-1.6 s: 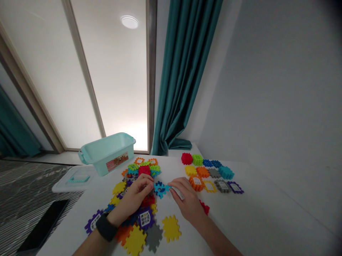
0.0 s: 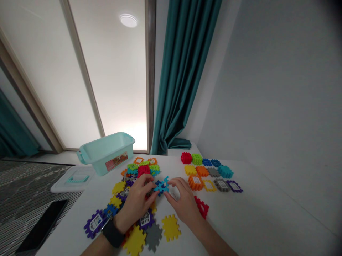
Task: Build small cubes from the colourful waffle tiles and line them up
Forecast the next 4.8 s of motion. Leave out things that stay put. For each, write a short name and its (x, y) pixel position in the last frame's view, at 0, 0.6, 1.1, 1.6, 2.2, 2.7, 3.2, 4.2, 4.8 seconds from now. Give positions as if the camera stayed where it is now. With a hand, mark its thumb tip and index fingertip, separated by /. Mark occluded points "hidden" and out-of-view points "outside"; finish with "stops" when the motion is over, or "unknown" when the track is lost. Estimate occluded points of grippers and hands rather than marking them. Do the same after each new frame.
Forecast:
light blue triangular waffle tile: (162, 186) (165, 190) (162, 195) (161, 193) (162, 194) (160, 193) (172, 191) (222, 212) hidden
left hand: (157, 191)/(157, 191) (158, 202)/(160, 184) (158, 210)/(160, 181) (159, 207)/(161, 186) (158, 209)/(160, 179) (160, 211)/(159, 182) (161, 199)/(163, 180) (192, 211)/(195, 207) (195, 220)/(200, 215)
right hand: (168, 191)/(167, 187) (172, 192)/(167, 188) (169, 197)/(163, 194) (171, 194)/(167, 191) (168, 190)/(169, 196) (168, 197)/(163, 196) (179, 192)/(176, 191) (225, 214)/(219, 209) (207, 219)/(201, 210)

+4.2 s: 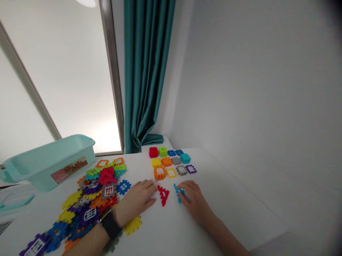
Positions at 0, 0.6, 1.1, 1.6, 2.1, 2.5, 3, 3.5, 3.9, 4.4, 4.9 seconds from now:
left hand: (154, 200)/(157, 196) (155, 207)/(160, 201) (154, 209)/(160, 201) (154, 209)/(159, 201) (153, 209)/(160, 201) (153, 209)/(160, 200) (153, 209)/(160, 202) (153, 208)/(160, 201) (154, 209)/(160, 201) (149, 203)/(154, 197) (120, 197)/(126, 191)
right hand: (180, 194)/(177, 191) (166, 203)/(162, 196) (166, 201)/(162, 197) (166, 201)/(163, 197) (177, 198)/(172, 189) (180, 204)/(178, 197) (181, 201)/(176, 193) (180, 200)/(176, 194) (180, 200)/(176, 191) (176, 197)/(171, 193) (148, 200)/(142, 198)

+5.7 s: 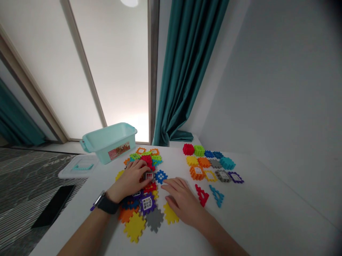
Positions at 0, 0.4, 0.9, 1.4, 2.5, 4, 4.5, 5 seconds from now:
grey waffle tile with white window: (150, 176) (149, 175) (151, 176) (163, 182) (168, 184) (170, 180) (170, 180) (171, 184)
left hand: (150, 180)/(151, 173) (149, 183)/(150, 172) (153, 182)/(153, 172) (164, 191)/(165, 176) (164, 186)/(166, 186) (166, 188)/(167, 173) (166, 190)/(167, 174) (167, 188)/(168, 183)
right hand: (170, 197)/(161, 190) (171, 197)/(163, 194) (172, 196)/(164, 194) (175, 190)/(168, 185) (178, 186)/(175, 187) (181, 188)/(175, 179) (180, 189)/(172, 186) (179, 187)/(174, 186)

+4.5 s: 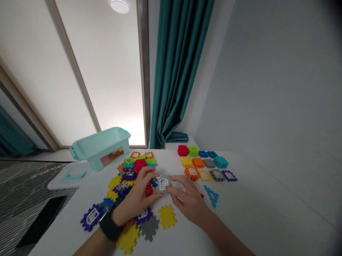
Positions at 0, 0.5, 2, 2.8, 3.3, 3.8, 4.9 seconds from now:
grey waffle tile with white window: (164, 184) (164, 188) (165, 185) (165, 189) (162, 187) (164, 184) (202, 187)
left hand: (160, 194)/(160, 178) (161, 192)/(162, 187) (158, 197)/(161, 179) (161, 197)/(164, 188) (159, 196)/(158, 180) (158, 193)/(157, 179) (197, 198)/(197, 182)
right hand: (174, 192)/(165, 190) (172, 190)/(167, 189) (170, 184)/(168, 179) (173, 192)/(169, 193) (168, 195)/(166, 190) (170, 191)/(166, 187) (208, 196)/(202, 186)

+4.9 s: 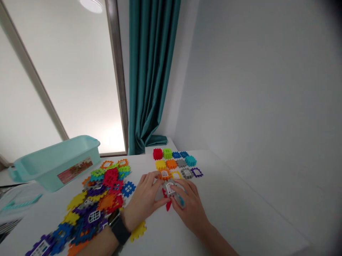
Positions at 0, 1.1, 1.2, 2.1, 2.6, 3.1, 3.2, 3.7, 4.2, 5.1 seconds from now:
grey waffle tile with white window: (170, 188) (187, 172) stops
left hand: (166, 200)/(166, 184) (166, 190)/(174, 182) (167, 190)/(174, 182) (167, 191)/(174, 184) (167, 191)/(173, 184) (165, 191)/(172, 183) (165, 189)/(171, 182) (134, 189)/(138, 184) (113, 195)/(118, 194) (108, 210)/(112, 197)
right hand: (175, 196)/(170, 187) (190, 177)/(187, 171) (190, 176)/(187, 172) (190, 177)/(186, 172) (190, 177)/(186, 172) (190, 181)/(183, 177) (188, 183)/(180, 177) (164, 186)/(156, 179) (133, 196)/(127, 196) (135, 203)/(126, 208)

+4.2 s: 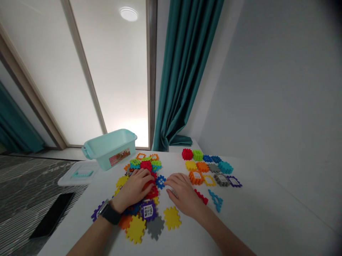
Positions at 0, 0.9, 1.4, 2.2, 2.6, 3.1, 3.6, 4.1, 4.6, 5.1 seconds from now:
solid orange square waffle tile: hidden (144, 189) (141, 190) (160, 189) (163, 189) (167, 190) (165, 191) (164, 188) stops
left hand: (151, 184)/(154, 184) (147, 196)/(149, 185) (140, 195)/(143, 195) (158, 197)/(159, 198) (158, 196)/(161, 194) (159, 196)/(163, 184) (161, 201)/(162, 185) (159, 196)/(160, 183) (159, 197)/(160, 182) (160, 198)/(161, 183)
right hand: (169, 190)/(164, 188) (171, 196)/(164, 199) (173, 194)/(166, 196) (169, 197)/(163, 197) (171, 194)/(167, 197) (173, 186)/(172, 186) (173, 192)/(168, 186) (171, 196)/(165, 189) (171, 197)/(166, 190) (172, 197)/(167, 196)

